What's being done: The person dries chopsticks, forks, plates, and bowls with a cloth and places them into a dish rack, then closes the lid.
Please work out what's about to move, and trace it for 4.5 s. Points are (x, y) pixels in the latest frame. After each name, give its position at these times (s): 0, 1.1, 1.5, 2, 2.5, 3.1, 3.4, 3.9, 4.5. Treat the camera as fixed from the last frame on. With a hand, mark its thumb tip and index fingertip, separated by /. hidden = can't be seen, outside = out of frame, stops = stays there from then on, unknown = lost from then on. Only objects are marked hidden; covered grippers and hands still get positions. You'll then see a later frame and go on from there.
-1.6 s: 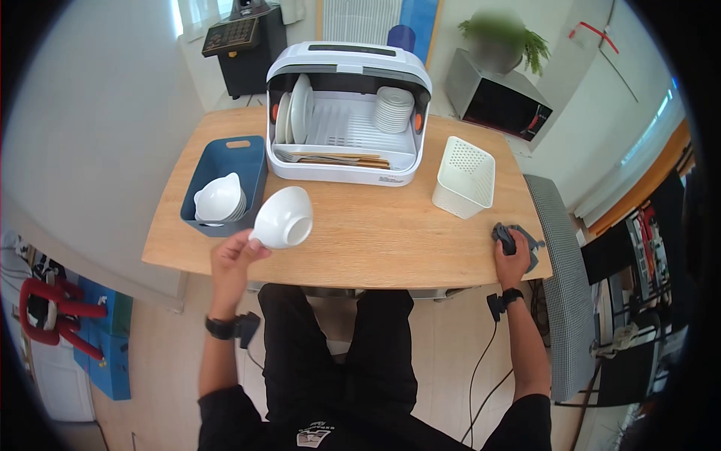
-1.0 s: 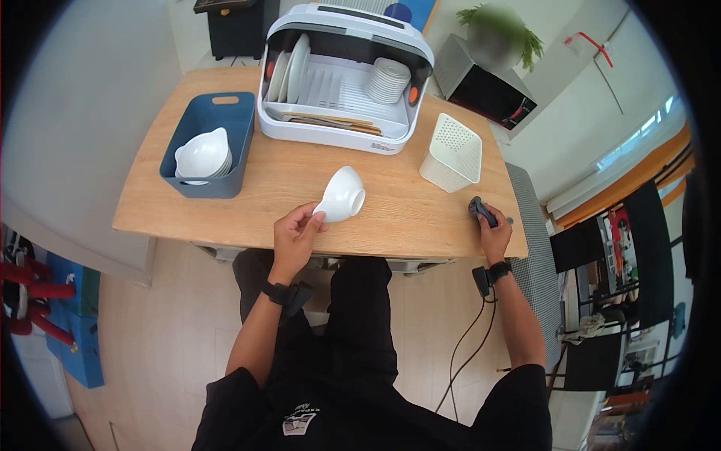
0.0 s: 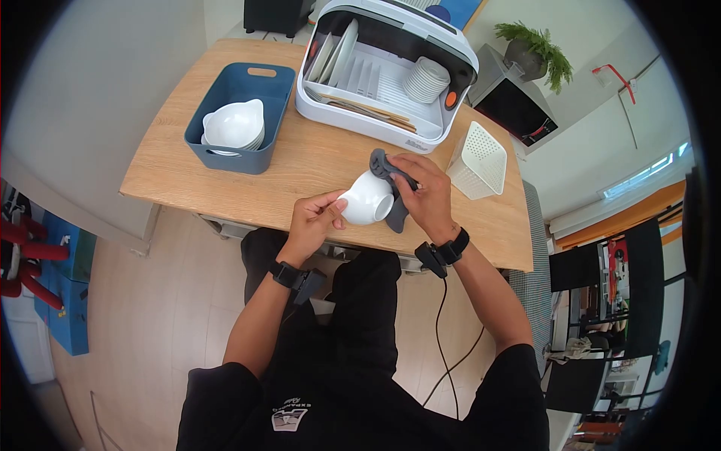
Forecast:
white bowl with tab handle: (367, 198) (352, 175) (359, 189) (358, 201) (343, 174) (348, 171) (355, 165) (363, 194) (365, 188)
gray drying cloth: (390, 180) (362, 216) (385, 205) (393, 188) (382, 205) (385, 187) (386, 193) (403, 201) (376, 208)
left hand: (344, 201)/(349, 192) (335, 192)/(340, 189) (340, 197)/(345, 197) (323, 189)/(335, 194) (318, 184)/(325, 185) (320, 187)/(329, 187) (323, 185)/(332, 184) (364, 223)/(348, 202) (364, 221)/(344, 167)
right hand: (396, 178)/(392, 159) (369, 219)/(361, 204) (391, 201)/(385, 183) (402, 183)/(397, 167) (390, 204)/(382, 191) (398, 191)/(387, 174) (399, 196)/(389, 178) (413, 202)/(405, 186) (383, 215)/(374, 201)

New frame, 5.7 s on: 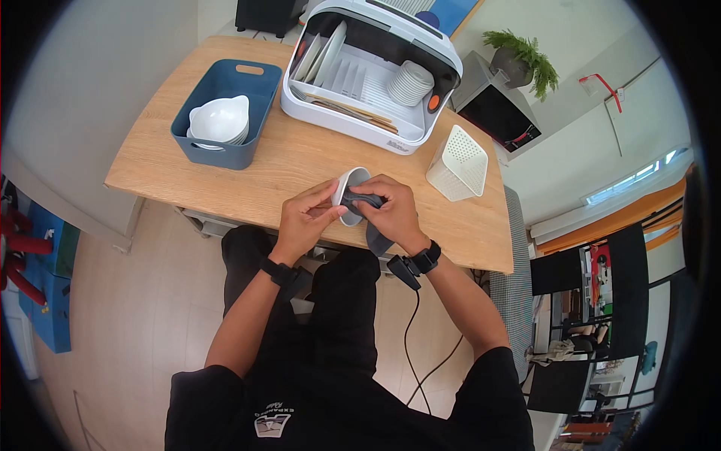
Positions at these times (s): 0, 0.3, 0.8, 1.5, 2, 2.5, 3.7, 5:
gray drying cloth: (368, 210) (375, 192) (371, 223) (365, 219) (365, 203) (385, 205) (368, 217) (478, 230)
right hand: (360, 203)/(355, 188) (381, 192)/(372, 181) (358, 211)/(354, 197) (368, 219)/(360, 206) (371, 204)/(362, 193) (382, 197)/(381, 182) (371, 216)/(361, 207) (475, 230)/(478, 220)

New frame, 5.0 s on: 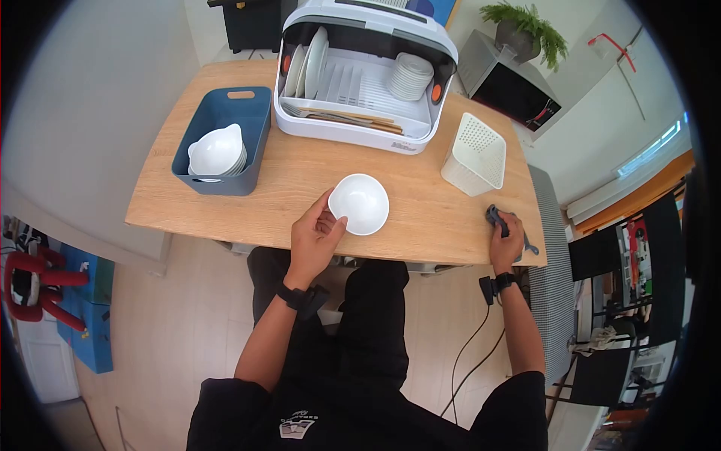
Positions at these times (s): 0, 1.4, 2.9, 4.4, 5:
white bowl with tab handle: (359, 204) (383, 86) (380, 98) stops
white bowl with tab handle: (216, 150) (216, 150) (216, 150) (292, 159) (350, 197)
left hand: (345, 221)/(333, 190) (350, 80)/(347, 73) (356, 94)/(347, 80) (266, 154)/(270, 144) (334, 195)/(329, 181)

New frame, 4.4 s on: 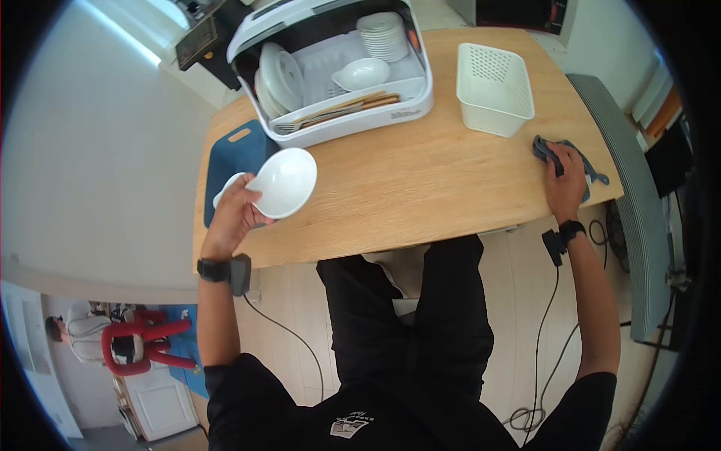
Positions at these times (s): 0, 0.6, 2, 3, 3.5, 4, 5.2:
white bowl with tab handle: (284, 183) (356, 194) (342, 227) (328, 216) (339, 220) stops
gray drying cloth: (562, 160) (560, 160) (354, 203) (366, 219) (376, 202) (381, 212) (380, 203)
left hand: (257, 190)/(260, 178) (337, 199)/(333, 185) (333, 214)/(341, 198) (360, 230)/(327, 185) (375, 245)/(337, 185) (370, 242)/(332, 185) (369, 246)/(339, 184)
right hand: (553, 159)/(551, 144) (550, 160)/(549, 145) (376, 209)/(351, 211) (351, 205)/(344, 189) (371, 185)/(357, 172) (384, 214)/(362, 211) (377, 193)/(358, 185)

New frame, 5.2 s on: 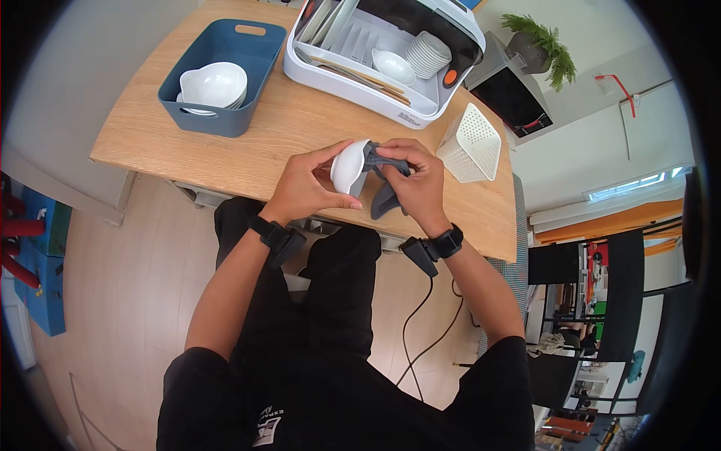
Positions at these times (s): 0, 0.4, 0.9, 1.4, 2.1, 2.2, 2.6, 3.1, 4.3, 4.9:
white bowl with tab handle: (350, 168) (348, 162) (350, 162) (348, 182) (347, 174) (346, 168) (351, 164) (349, 167) (352, 143) (335, 131)
gray drying cloth: (385, 177) (377, 198) (404, 163) (393, 191) (425, 197) (431, 199) (429, 209) hidden (377, 185) (367, 176)
left hand: (360, 209)/(352, 140) (357, 203)/(347, 138) (356, 203)/(345, 132) (352, 211)/(355, 146) (344, 191)/(349, 136) (344, 189)/(346, 134) (352, 189)/(344, 134) (357, 194)/(338, 134) (337, 160)/(329, 122) (331, 169)/(342, 149)
right hand: (384, 167)/(377, 152) (368, 191)/(362, 177) (411, 157)/(408, 137) (400, 190)/(391, 175) (429, 198)/(424, 183) (435, 200)/(432, 185) (431, 210)/(433, 195) unknown

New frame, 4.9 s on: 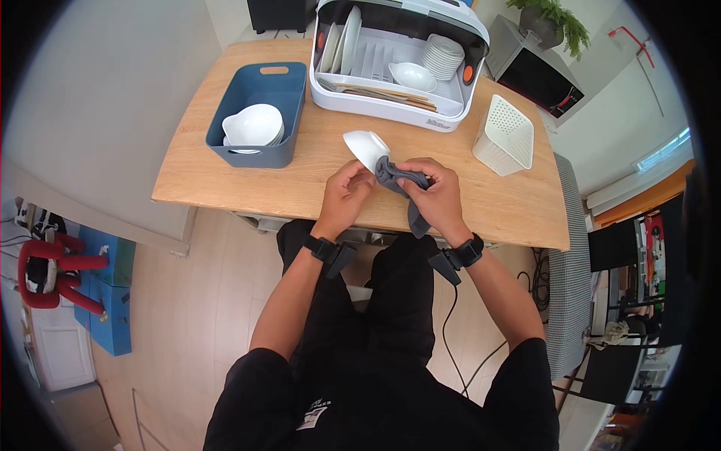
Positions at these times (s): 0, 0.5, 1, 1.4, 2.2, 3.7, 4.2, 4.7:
white bowl with tab handle: (367, 149) (372, 161) (378, 177) (383, 168) (374, 151) (379, 158) (378, 163) (381, 166)
gray drying cloth: (402, 185) (385, 174) (380, 159) (406, 146) (412, 183) (423, 173) (448, 171) (427, 178)
left hand: (370, 184)/(377, 164) (373, 192)/(379, 176) (380, 194)/(383, 176) (379, 197)/(383, 177) (369, 175)/(370, 160) (360, 169)/(363, 156) (374, 183)/(372, 172) (381, 193)/(364, 145)
right hand: (402, 182)/(399, 166) (391, 173)/(381, 157) (387, 154)/(375, 143) (405, 138)/(398, 126) (407, 171)/(400, 160) (429, 163)/(420, 153) (450, 160)/(445, 147) (432, 171)/(423, 159)

